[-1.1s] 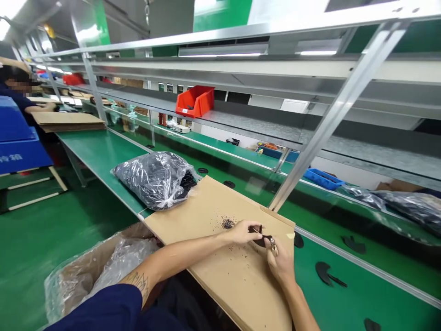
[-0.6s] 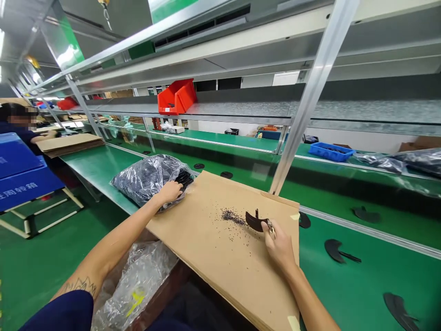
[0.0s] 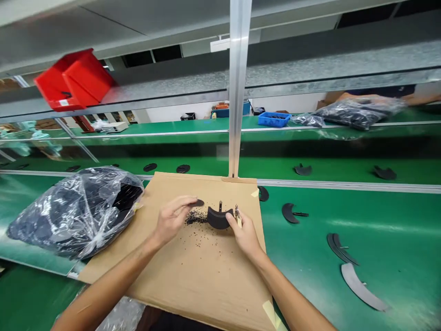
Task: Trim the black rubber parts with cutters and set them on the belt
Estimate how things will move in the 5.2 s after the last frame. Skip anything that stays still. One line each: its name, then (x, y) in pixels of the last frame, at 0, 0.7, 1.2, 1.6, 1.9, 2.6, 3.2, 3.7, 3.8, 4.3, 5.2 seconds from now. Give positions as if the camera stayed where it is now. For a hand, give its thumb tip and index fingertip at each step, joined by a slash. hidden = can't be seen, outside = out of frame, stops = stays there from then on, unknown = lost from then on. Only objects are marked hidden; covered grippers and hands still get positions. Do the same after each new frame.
small metal cutters: (238, 216) (230, 219) (226, 225) (226, 229) (225, 238) (224, 239) (226, 231) (220, 242) (217, 248) (223, 239) (228, 225)
black crescent rubber part with stem: (219, 219) (215, 226) (211, 228) (212, 226) (209, 227) (209, 230) (206, 224) (201, 237) (200, 240) (203, 237) (203, 225)
flat black rubber part: (196, 203) (205, 216) (207, 220) (206, 221) (203, 225) (201, 229) (200, 224) (192, 237) (191, 240) (195, 237) (196, 223)
left hand: (192, 205)/(196, 200) (208, 217)/(208, 210) (208, 218)/(206, 215) (209, 220)/(208, 216) (211, 225)/(215, 217) (210, 226)/(214, 223) (209, 227)/(216, 215) (206, 229)/(207, 232) (207, 233)/(205, 235) (206, 232)/(209, 232) (208, 230)/(213, 222)
right hand: (227, 210)/(232, 220) (219, 215)/(226, 226) (213, 219)/(222, 231) (215, 224)/(215, 230) (217, 230)/(213, 232) (218, 233)/(211, 233) (215, 228)/(212, 222) (214, 233)/(210, 236) (214, 234)/(209, 240) (211, 233)/(208, 234) (217, 224)/(215, 223)

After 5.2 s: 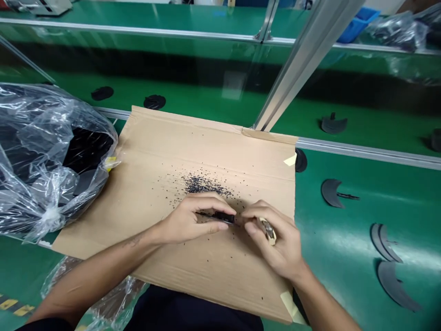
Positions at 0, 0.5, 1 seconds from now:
small metal cutters: (267, 230) (244, 222) (244, 223)

